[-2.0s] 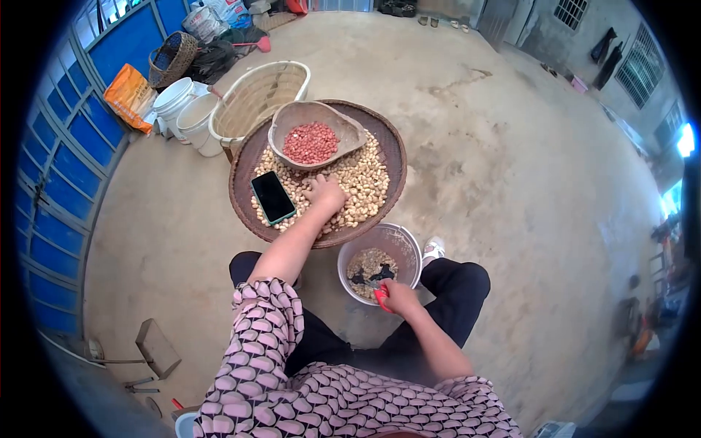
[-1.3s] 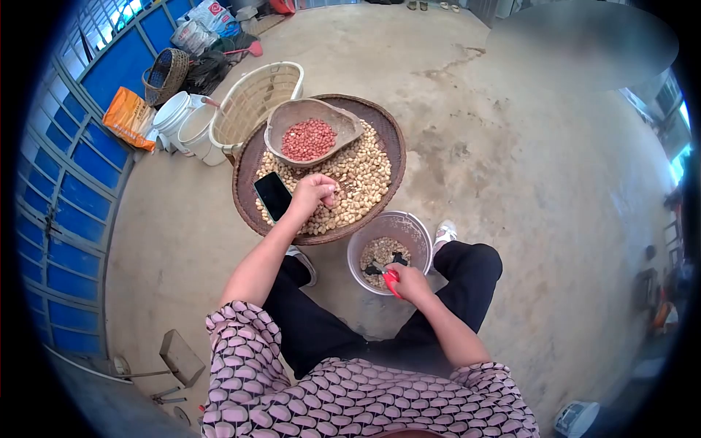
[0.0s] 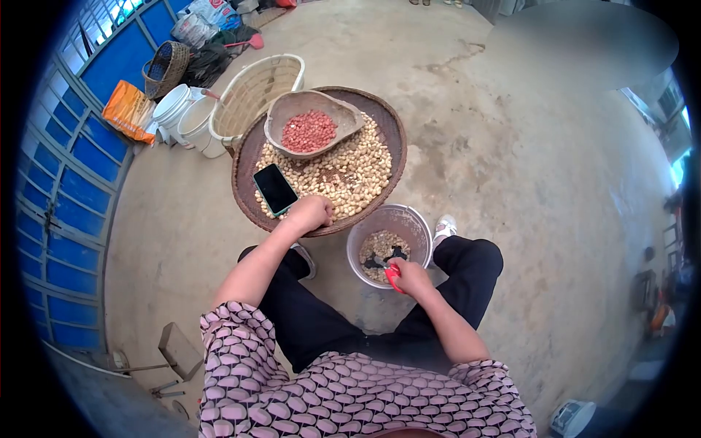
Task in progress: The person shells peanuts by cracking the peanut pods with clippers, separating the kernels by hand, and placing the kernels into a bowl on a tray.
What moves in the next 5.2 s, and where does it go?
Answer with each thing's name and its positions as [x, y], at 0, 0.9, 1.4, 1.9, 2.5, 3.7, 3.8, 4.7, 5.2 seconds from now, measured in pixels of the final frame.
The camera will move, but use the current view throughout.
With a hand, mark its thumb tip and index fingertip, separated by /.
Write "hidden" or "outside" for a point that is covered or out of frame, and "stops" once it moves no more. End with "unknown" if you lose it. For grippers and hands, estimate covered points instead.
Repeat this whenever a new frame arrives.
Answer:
red-handled clippers: [391, 273] [391, 266] [392, 265] [393, 264] [396, 268] [403, 255] stops
small handful of peanuts: hidden [378, 249] [378, 250] [379, 249] [379, 250] [388, 263] stops
left hand: [328, 221]/[326, 217] [373, 250]/[377, 241] [373, 251]/[376, 244] [376, 250]/[378, 243] [374, 249]/[376, 244] [385, 260]/[385, 261] [387, 261]/[386, 261] [387, 254]/[388, 256] [385, 256]/[385, 261]
right hand: [389, 277]/[393, 262] [382, 279]/[391, 250] [384, 276]/[392, 249] [385, 275]/[392, 251] [386, 271]/[381, 264] [391, 264]/[399, 243] [392, 265]/[399, 243] [395, 257]/[407, 236] [393, 261]/[402, 239]

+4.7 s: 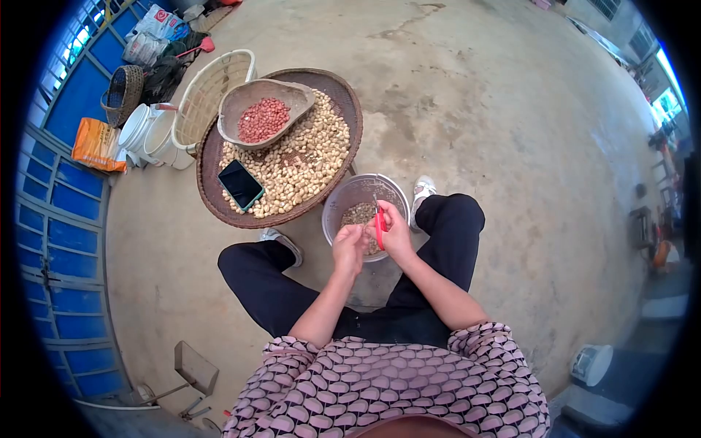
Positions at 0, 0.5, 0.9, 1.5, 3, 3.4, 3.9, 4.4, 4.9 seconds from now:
red-handled clippers: [379, 221] [380, 224] [375, 224] [366, 236] [367, 231] [363, 230] [383, 219] [381, 220] [378, 228]
left hand: [359, 227]/[361, 228] [358, 229]/[359, 234] [357, 227]/[368, 225] [353, 228]/[364, 222] [354, 223]/[364, 220] [353, 222]/[367, 217] [351, 221]/[363, 216] [303, 197]/[319, 194] [270, 145]/[273, 140]
right hand: [368, 228]/[376, 204] [367, 233]/[372, 209] [369, 231]/[370, 209] [367, 236]/[359, 220] [363, 238]/[360, 217] [365, 235]/[361, 215] [371, 228]/[379, 203] [369, 224]/[378, 210] [369, 231]/[375, 218]

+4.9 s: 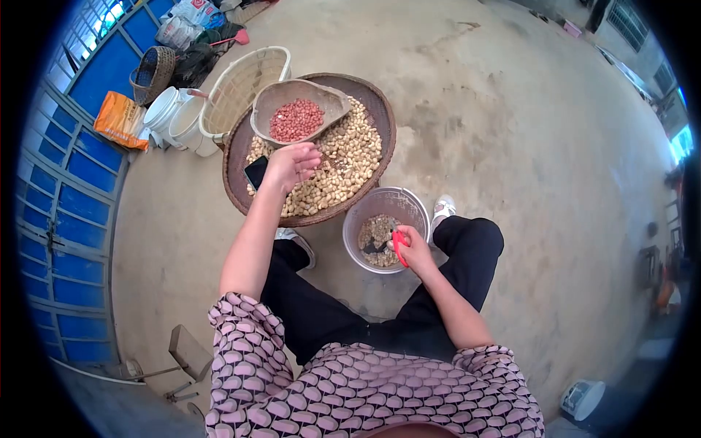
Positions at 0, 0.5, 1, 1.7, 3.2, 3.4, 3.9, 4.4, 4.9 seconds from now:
small handful of peanuts: hidden hidden [329, 165] [363, 236] [372, 238] [380, 241] [382, 251] [387, 246] [384, 242]
left hand: [304, 147]/[307, 143] [319, 162]/[318, 161] [325, 161]/[331, 158] [352, 228]/[361, 231] [363, 229]/[368, 232] [371, 234]/[376, 234] [382, 246]/[381, 247] [384, 243]/[384, 242] [377, 239]/[378, 242]

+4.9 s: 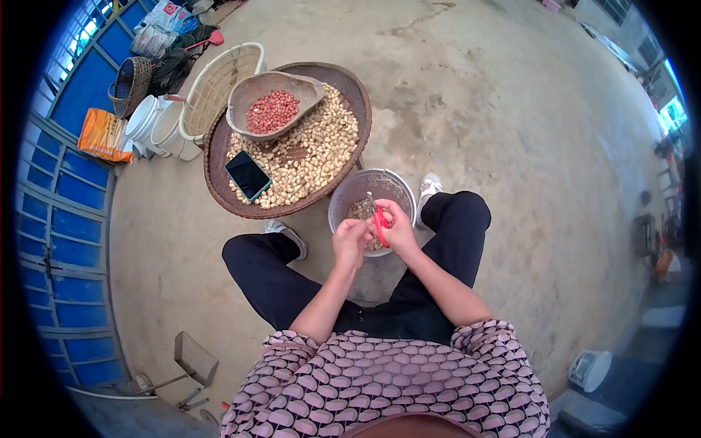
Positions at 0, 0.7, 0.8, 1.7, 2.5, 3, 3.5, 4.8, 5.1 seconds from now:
red-handled clippers: [379, 220] [378, 219] [378, 219] [374, 223] [379, 223] [380, 223] [380, 224] [379, 241] [376, 245]
left hand: [361, 221]/[362, 224] [370, 232]/[370, 226] [369, 232]/[369, 226] [364, 227]/[365, 220] [364, 225]/[368, 221] [364, 228]/[364, 227] [369, 230]/[367, 228] [268, 112]/[256, 98] [332, 166]/[336, 151]
right hand: [371, 225]/[376, 203] [369, 231]/[375, 207] [369, 230]/[374, 207] [372, 228]/[372, 206] [370, 227]/[373, 205] [371, 231]/[370, 208] [373, 228]/[373, 207] [378, 244]/[384, 230] [378, 248]/[380, 236]

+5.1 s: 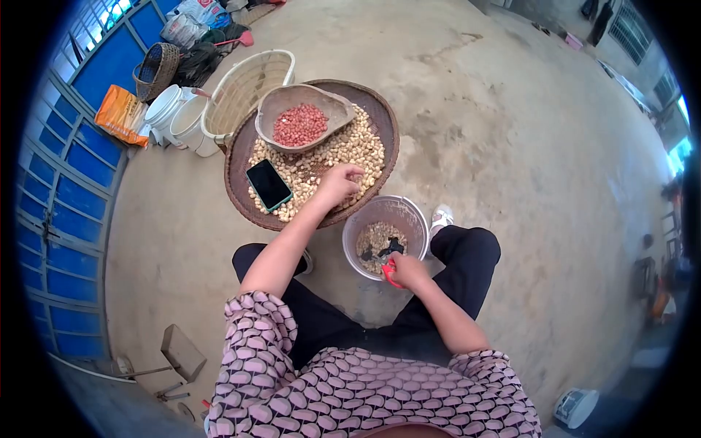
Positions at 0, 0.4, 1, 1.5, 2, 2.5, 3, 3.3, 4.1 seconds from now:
red-handled clippers: [388, 270] [390, 269] [388, 271] [388, 270] [388, 271] [391, 254] [387, 258] [386, 258] [398, 248]
small handful of peanuts: hidden hidden hidden hidden [337, 173] [369, 242] [372, 239] [371, 238] [375, 243]
left hand: [356, 189]/[362, 175] [331, 183]/[331, 176] [333, 169]/[341, 159] [348, 185]/[340, 180] [337, 171]/[339, 169] [365, 242]/[365, 235] [366, 242]/[364, 236] [365, 238]/[364, 233] [368, 238]/[372, 238]
right hand: [390, 273]/[393, 261] [391, 272]/[393, 261] [390, 273]/[391, 261] [388, 274]/[391, 261] [392, 273]/[391, 260] [380, 264]/[389, 240] [381, 266]/[390, 242] [378, 268]/[384, 246] [385, 252]/[395, 231]

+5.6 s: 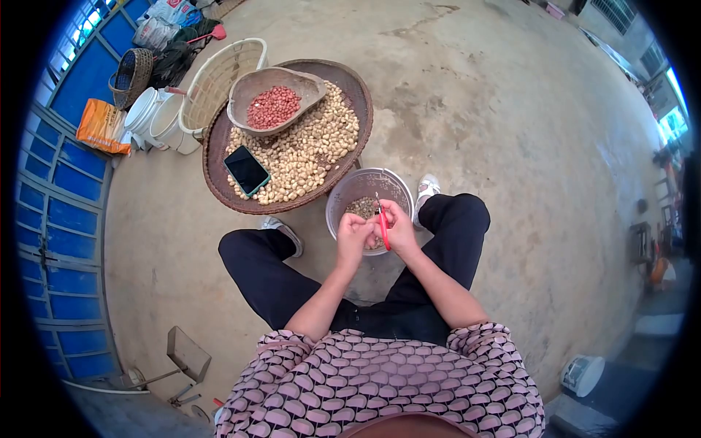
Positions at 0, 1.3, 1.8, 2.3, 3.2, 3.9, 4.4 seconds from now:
red-handled clippers: [382, 221] [387, 217] [385, 216] [377, 219] [399, 213] stops
left hand: [368, 223]/[365, 224] [373, 221]/[373, 220] [368, 216]/[373, 214] [368, 222]/[370, 211] [375, 246]/[383, 238] [277, 173]/[288, 159] [289, 116]/[282, 88]
right hand: [372, 226]/[378, 204] [375, 225]/[381, 200] [379, 223]/[386, 199] [377, 223]/[378, 201] [388, 215]/[397, 195] [386, 212]/[391, 200] [387, 219]/[394, 206]

